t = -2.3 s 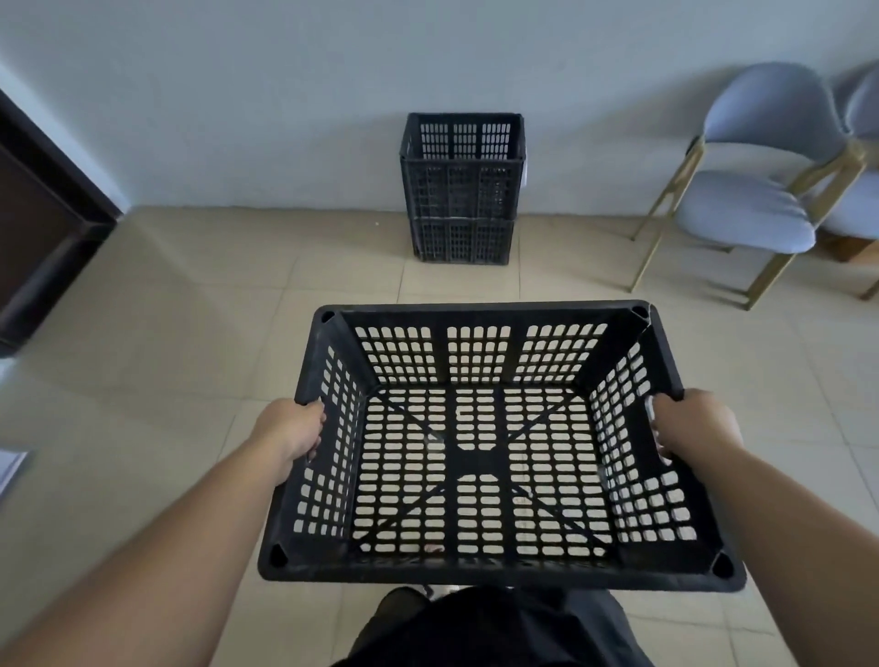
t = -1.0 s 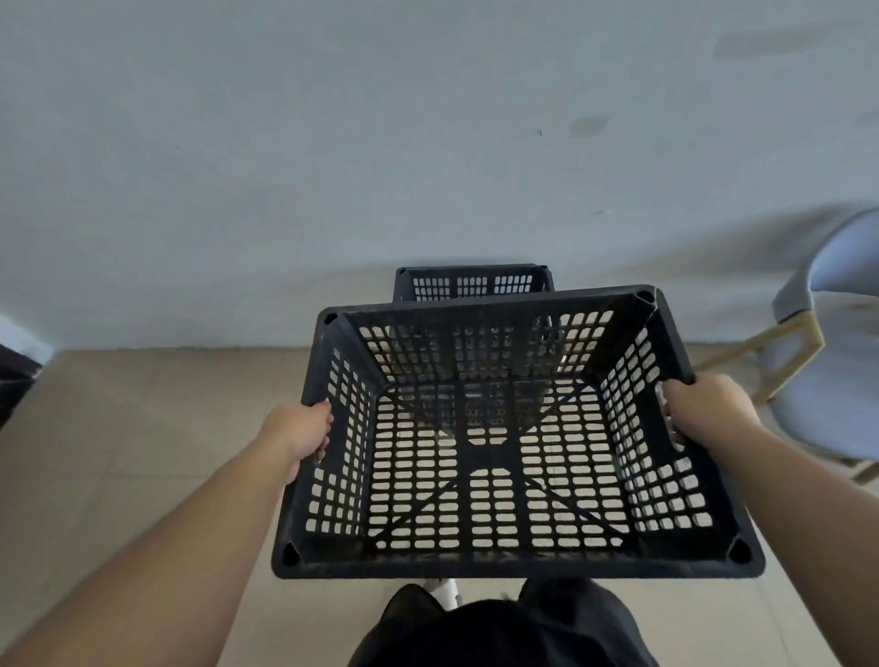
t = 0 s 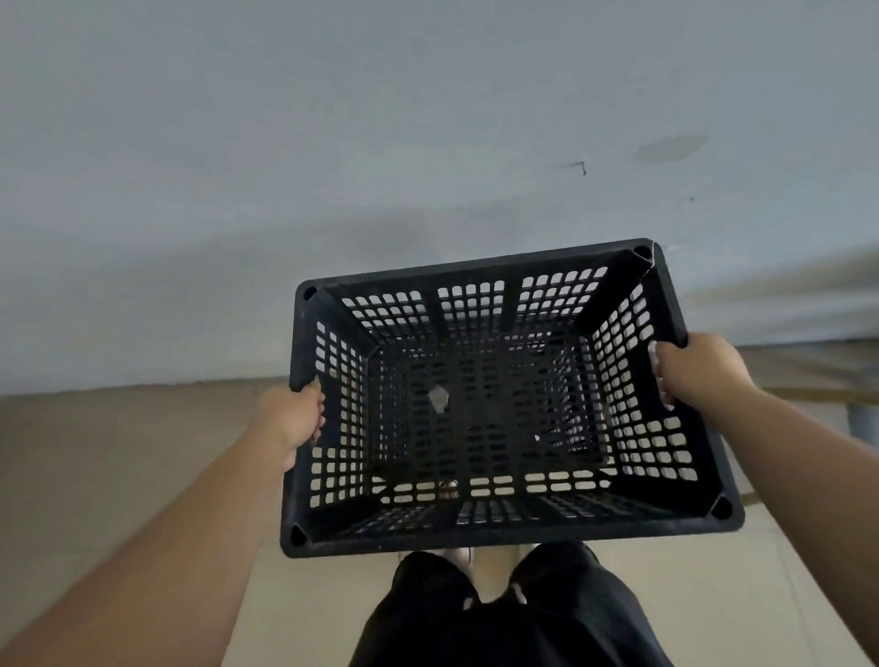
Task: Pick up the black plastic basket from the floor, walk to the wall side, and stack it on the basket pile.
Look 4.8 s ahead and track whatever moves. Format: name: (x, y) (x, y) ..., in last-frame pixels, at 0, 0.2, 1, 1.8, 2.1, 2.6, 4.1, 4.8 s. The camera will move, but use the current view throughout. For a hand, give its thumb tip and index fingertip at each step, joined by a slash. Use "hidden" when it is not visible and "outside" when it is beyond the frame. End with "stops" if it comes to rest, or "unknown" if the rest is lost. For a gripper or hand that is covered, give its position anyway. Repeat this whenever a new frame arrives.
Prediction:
black plastic basket: (494, 402) (487, 382) (488, 388) (486, 378) (482, 376) (482, 376) hidden hidden
left hand: (316, 377)/(325, 403) (325, 351)/(334, 372) (336, 357)/(344, 372) (337, 345)/(336, 371) (371, 350)/(342, 319) (495, 359)/(484, 312) unknown
right hand: (661, 351)/(658, 373) (645, 325)/(642, 344) (630, 323)/(632, 343) (628, 322)/(652, 334) (642, 346)/(681, 327) (680, 438)/(727, 418) unknown

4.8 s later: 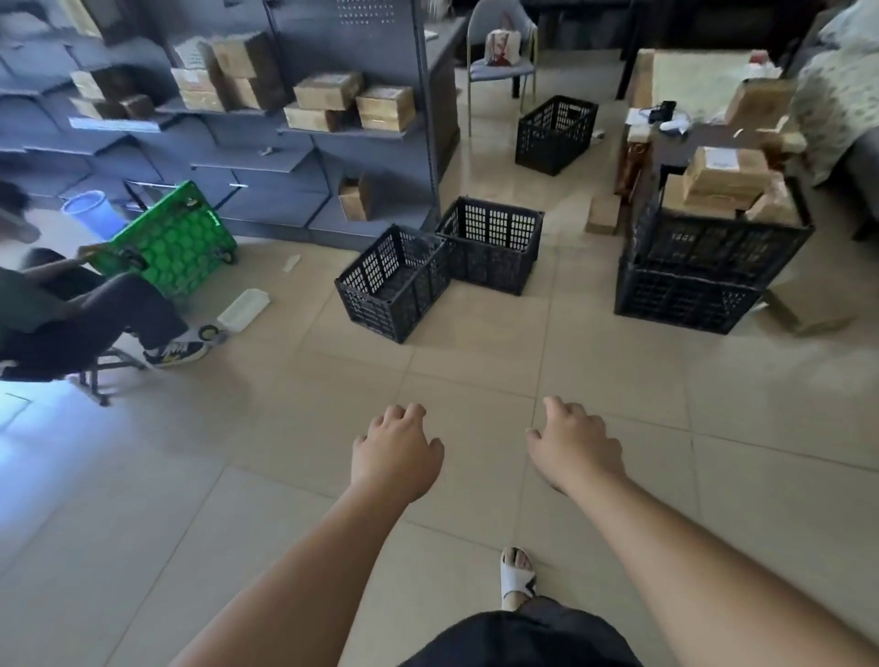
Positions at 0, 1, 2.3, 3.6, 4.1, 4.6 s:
black plastic basket with notched rim: (393, 282) (393, 282) (393, 282) (398, 281) (389, 262) (372, 201)
left hand: (436, 434)/(423, 407) (426, 179)/(420, 180) (368, 161)/(366, 169) (358, 291)/(362, 292) (344, 267)/(350, 268) (315, 204)/(323, 209)
right hand: (534, 425)/(548, 408) (492, 176)/(501, 178) (400, 140)/(403, 143) (414, 235)/(415, 236) (407, 213)/(406, 211) (386, 141)/(389, 140)

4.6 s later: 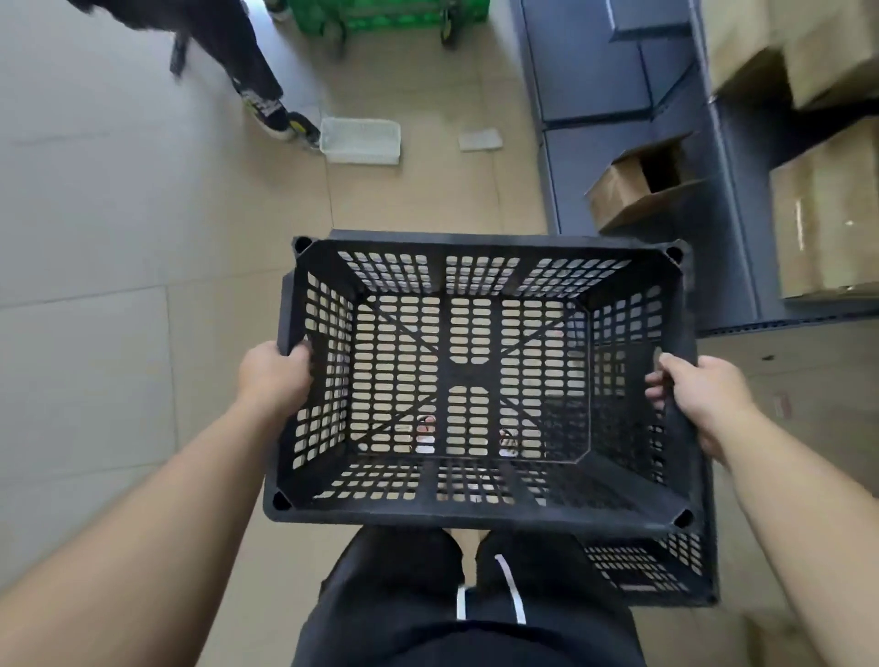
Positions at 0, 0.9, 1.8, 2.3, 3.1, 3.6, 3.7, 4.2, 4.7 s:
black plastic basket with notched rim: (478, 378) (299, 616) outside outside outside outside outside outside hidden
left hand: (304, 338)/(305, 362) outside outside outside outside unknown
right hand: (660, 359)/(660, 373) (394, 387)/(422, 409) outside outside outside outside outside unknown

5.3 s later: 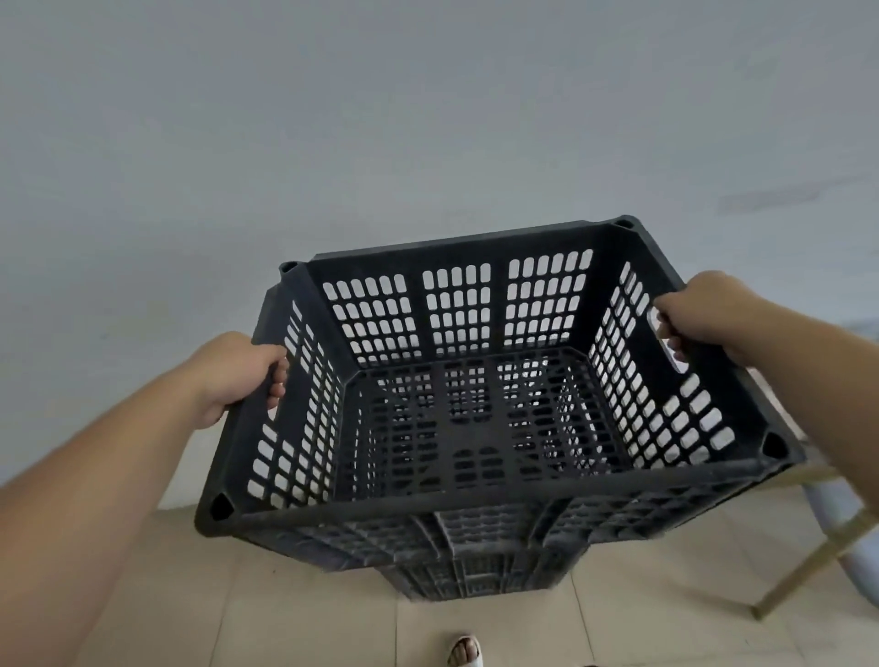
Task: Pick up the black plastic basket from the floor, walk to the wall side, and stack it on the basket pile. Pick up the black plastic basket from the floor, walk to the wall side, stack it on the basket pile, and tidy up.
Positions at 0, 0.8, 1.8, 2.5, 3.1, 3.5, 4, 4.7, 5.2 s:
black plastic basket with notched rim: (481, 399) (479, 351) (478, 362) (474, 361) (467, 372) (470, 381) (470, 381) hidden hidden
left hand: (277, 356)/(283, 374) (308, 318)/(315, 334) (308, 329)/(314, 344) (305, 326)/(312, 342) (309, 320)/(292, 322) (417, 332)/(415, 297) outside/(874, 543) unknown
right hand: (671, 313)/(664, 328) (632, 282)/(631, 293) (638, 296)/(631, 315) (636, 287)/(635, 293) (637, 316)/(655, 299) (655, 388)/(692, 354) outside unknown

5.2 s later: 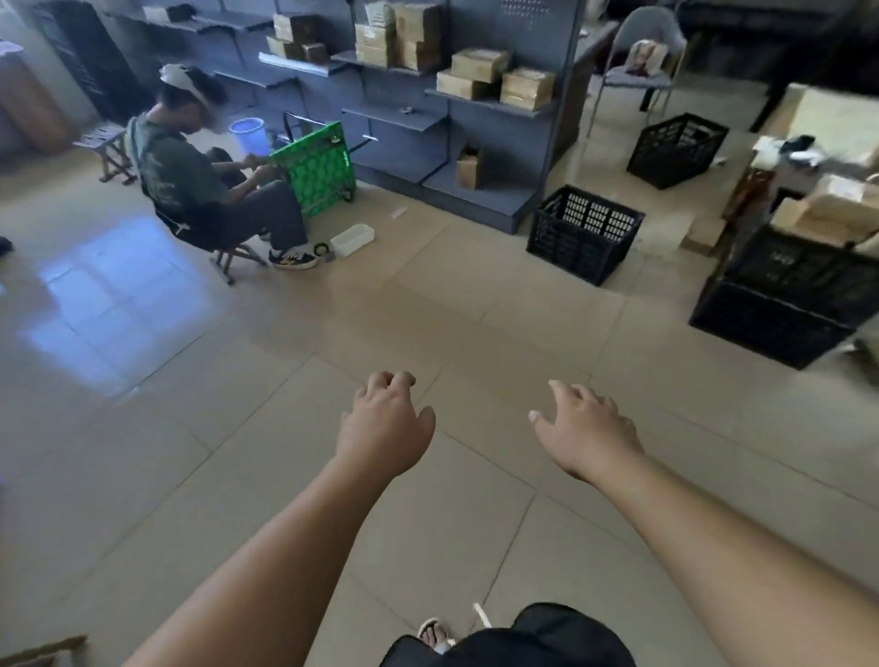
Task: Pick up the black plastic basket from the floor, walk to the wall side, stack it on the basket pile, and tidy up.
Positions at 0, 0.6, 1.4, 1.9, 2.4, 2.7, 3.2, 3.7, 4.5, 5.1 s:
black plastic basket: (584, 234) (584, 234) (584, 234) (584, 234) (584, 234) (584, 234) (584, 234) (584, 234) (586, 221) (624, 157)
left hand: (427, 402)/(410, 376) (555, 237)/(547, 227) (543, 122)/(540, 121) (577, 90)/(573, 91) (581, 86)/(578, 89) (587, 92)/(586, 98) (586, 142)/(583, 147) (559, 190)/(556, 193) (559, 185)/(558, 188) (606, 106)/(602, 109)
right hand: (532, 405)/(554, 378) (640, 254)/(653, 253) (612, 134)/(623, 136) (630, 113)/(641, 118) (629, 102)/(638, 110) (631, 109)/(639, 119) (630, 154)/(636, 165) (619, 211)/(626, 219) (633, 217)/(634, 221) (685, 149)/(685, 155)

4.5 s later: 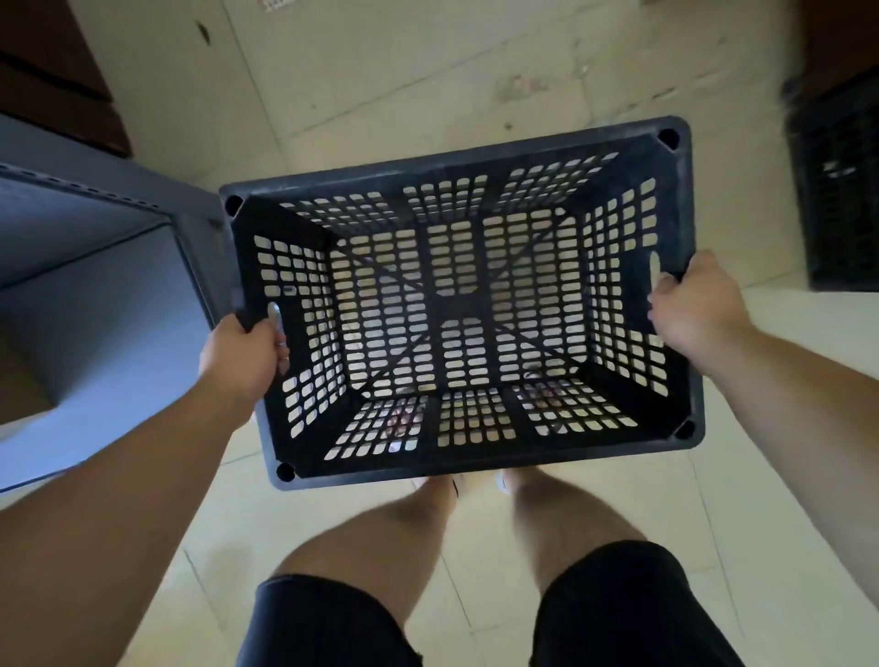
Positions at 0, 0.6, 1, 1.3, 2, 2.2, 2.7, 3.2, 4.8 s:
black plastic basket: (464, 305) outside hidden hidden hidden hidden hidden hidden hidden

